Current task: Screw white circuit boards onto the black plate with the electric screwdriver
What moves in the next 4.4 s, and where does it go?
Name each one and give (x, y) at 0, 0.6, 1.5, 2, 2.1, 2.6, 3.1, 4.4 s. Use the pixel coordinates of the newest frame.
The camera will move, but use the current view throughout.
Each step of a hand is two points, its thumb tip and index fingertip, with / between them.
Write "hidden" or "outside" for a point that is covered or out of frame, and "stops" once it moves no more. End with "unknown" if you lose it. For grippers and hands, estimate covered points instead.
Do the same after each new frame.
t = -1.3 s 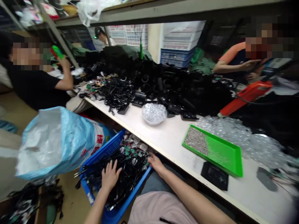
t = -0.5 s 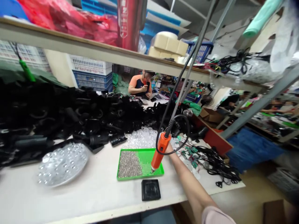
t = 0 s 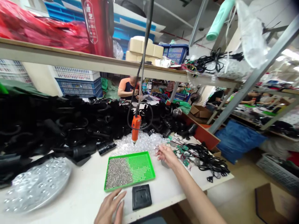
black square holder plate: (142, 197) (142, 197) (142, 197) (141, 191) (140, 191) (138, 186) (148, 169) (148, 169)
clear plastic lens: (159, 152) (148, 212) (143, 187) (141, 188) (139, 187) (140, 182) (140, 182) hidden
right hand: (158, 146)/(156, 147) (155, 215)/(150, 214) (147, 195)/(142, 193) (146, 194)/(140, 193) (144, 194)/(139, 193) (160, 181)/(155, 176) (177, 134)/(178, 134) (171, 180)/(167, 151)

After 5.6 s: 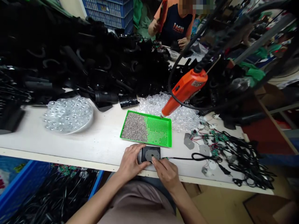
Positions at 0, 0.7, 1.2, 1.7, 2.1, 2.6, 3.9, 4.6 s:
orange electric screwdriver: (186, 90) (186, 90) (186, 90) (186, 90) (186, 90) (186, 90) (186, 90) (173, 80)
black square holder plate: (149, 155) (149, 153) (150, 153) (152, 154) (151, 153) (152, 154) (141, 152) (149, 153)
grey metal backing plate: (152, 155) (151, 154) (151, 154) (152, 153) (152, 153) (153, 154) (145, 153) (149, 154)
white circuit board with wired driver and power cord: hidden hidden hidden (162, 164) (166, 170) (173, 167) (146, 153) (150, 152)
left hand: (147, 161)/(146, 146) (146, 160)/(145, 145) (146, 152)/(145, 146) (147, 155)/(144, 145) (146, 153)/(145, 145) (147, 153)/(145, 145) (141, 153)/(143, 145) (150, 155)/(151, 147)
right hand: (156, 162)/(152, 158) (155, 162)/(151, 156) (155, 163)/(151, 156) (157, 163)/(153, 156) (180, 164)/(177, 160) (171, 169)/(170, 159) (147, 157)/(145, 148) (152, 95)/(165, 79)

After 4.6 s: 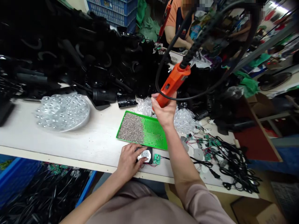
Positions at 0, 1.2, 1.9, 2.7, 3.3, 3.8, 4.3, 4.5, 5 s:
orange electric screwdriver: (173, 84) (163, 85) (173, 108) (185, 136) (218, 141) (192, 149) (188, 156) (192, 154) (200, 126)
right hand: (152, 98)/(165, 83) (149, 169)/(148, 163) unknown

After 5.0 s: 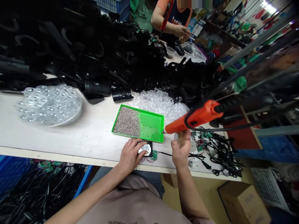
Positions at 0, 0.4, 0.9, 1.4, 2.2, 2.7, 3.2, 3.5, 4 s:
orange electric screwdriver: (194, 118) (154, 85) (154, 85) (166, 99) (186, 140) (180, 148) (199, 141) (212, 137) (179, 125)
left hand: (146, 150)/(146, 144) (145, 149)/(147, 143) (145, 149)/(146, 143) (145, 150)/(146, 144) (144, 150)/(145, 144) (144, 150)/(145, 145) (144, 150)/(145, 144) (143, 151)/(145, 143) (141, 152)/(141, 141)
right hand: (172, 141)/(177, 127) (148, 160)/(146, 154) (157, 120)/(195, 102) (148, 111)/(159, 93) (174, 149)/(163, 128) (156, 149)/(150, 137) unknown

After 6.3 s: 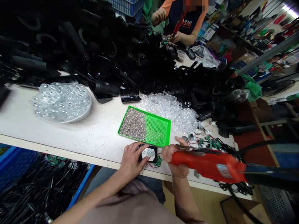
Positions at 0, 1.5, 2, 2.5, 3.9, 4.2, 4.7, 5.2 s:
orange electric screwdriver: (206, 164) (178, 149) (174, 157) (188, 136) (202, 150) (201, 155) (201, 164) (178, 150)
left hand: (147, 155)/(148, 145) (144, 156)/(145, 145) (144, 157)/(145, 144) (144, 157)/(143, 144) (143, 159)/(145, 157) (139, 162)/(142, 162) (139, 163)/(142, 157) (146, 161)/(145, 145)
right hand: (183, 161)/(174, 138) (162, 159)/(154, 138) (163, 156)/(152, 140) (173, 140)/(168, 129) (188, 166)/(166, 141) (185, 177)/(162, 146) (182, 186)/(161, 151) (161, 162)/(154, 141)

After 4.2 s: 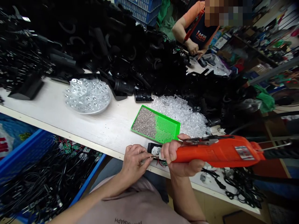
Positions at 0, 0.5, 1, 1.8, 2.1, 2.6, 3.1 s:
orange electric screwdriver: (216, 152) (215, 160) (192, 148) (187, 155) (240, 127) stops
left hand: (151, 156)/(153, 157) (151, 158)/(153, 153) (155, 157)/(155, 143) (154, 156)/(153, 143) (153, 160)/(153, 140) (154, 161)/(155, 143) (152, 160)/(154, 143)
right hand: (204, 165)/(181, 140) (202, 172)/(180, 143) (178, 155)/(170, 137) (164, 149)/(155, 140) (179, 152)/(176, 140) (158, 153)/(157, 150) (168, 153)/(165, 149)

